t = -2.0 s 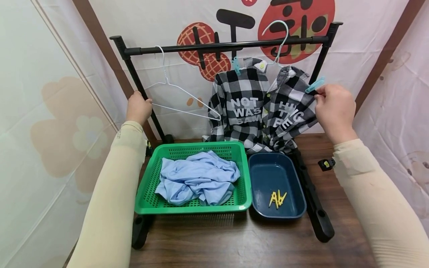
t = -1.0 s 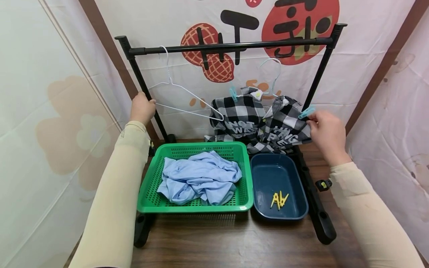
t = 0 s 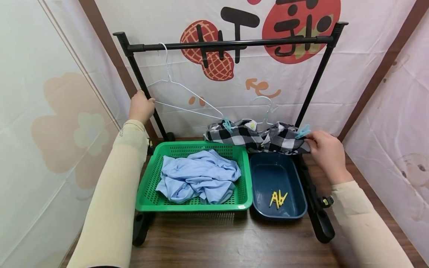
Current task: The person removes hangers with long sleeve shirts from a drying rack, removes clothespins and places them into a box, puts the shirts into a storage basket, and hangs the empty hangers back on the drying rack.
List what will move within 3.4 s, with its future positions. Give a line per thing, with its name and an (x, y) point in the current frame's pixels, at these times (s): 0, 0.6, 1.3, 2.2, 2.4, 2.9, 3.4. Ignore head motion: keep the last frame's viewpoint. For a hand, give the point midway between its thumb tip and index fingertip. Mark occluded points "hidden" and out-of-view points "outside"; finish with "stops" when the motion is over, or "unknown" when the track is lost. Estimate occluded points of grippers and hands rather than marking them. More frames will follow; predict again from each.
plaid shirt on teal hanger: (259, 137) (258, 131) (258, 121) (251, 96) stops
white wire hanger: (178, 89) (177, 89) (177, 88) (171, 80) (172, 82) (174, 87) (169, 80)
light blue clothespin: (304, 132) (309, 123) (315, 97) (318, 46) stops
light blue clothespin: (228, 126) (223, 119) (211, 104) (200, 54) stops
left hand: (139, 93) (139, 94) (140, 96) (140, 97) (145, 101) (162, 110) (158, 95)
right hand: (298, 138) (304, 125) (310, 100) (314, 52) stops

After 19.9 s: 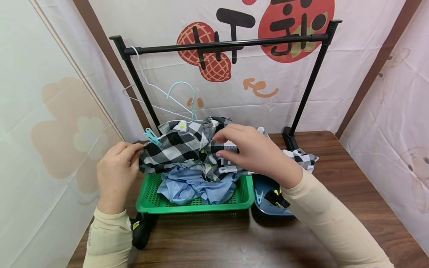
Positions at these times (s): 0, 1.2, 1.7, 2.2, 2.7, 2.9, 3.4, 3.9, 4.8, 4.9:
plaid shirt on teal hanger: (202, 147) (202, 159) (190, 155) (185, 155) (186, 156) (186, 157) (187, 159) (187, 160) stops
light blue clothespin: (152, 137) (152, 137) (151, 134) (150, 132) (150, 135) (149, 137) (151, 142) (149, 143) (145, 146) (149, 145)
right hand: (207, 149) (142, 137) (130, 130) (140, 137) (139, 141) (140, 143) (142, 147) (143, 148) (137, 146) (137, 145)

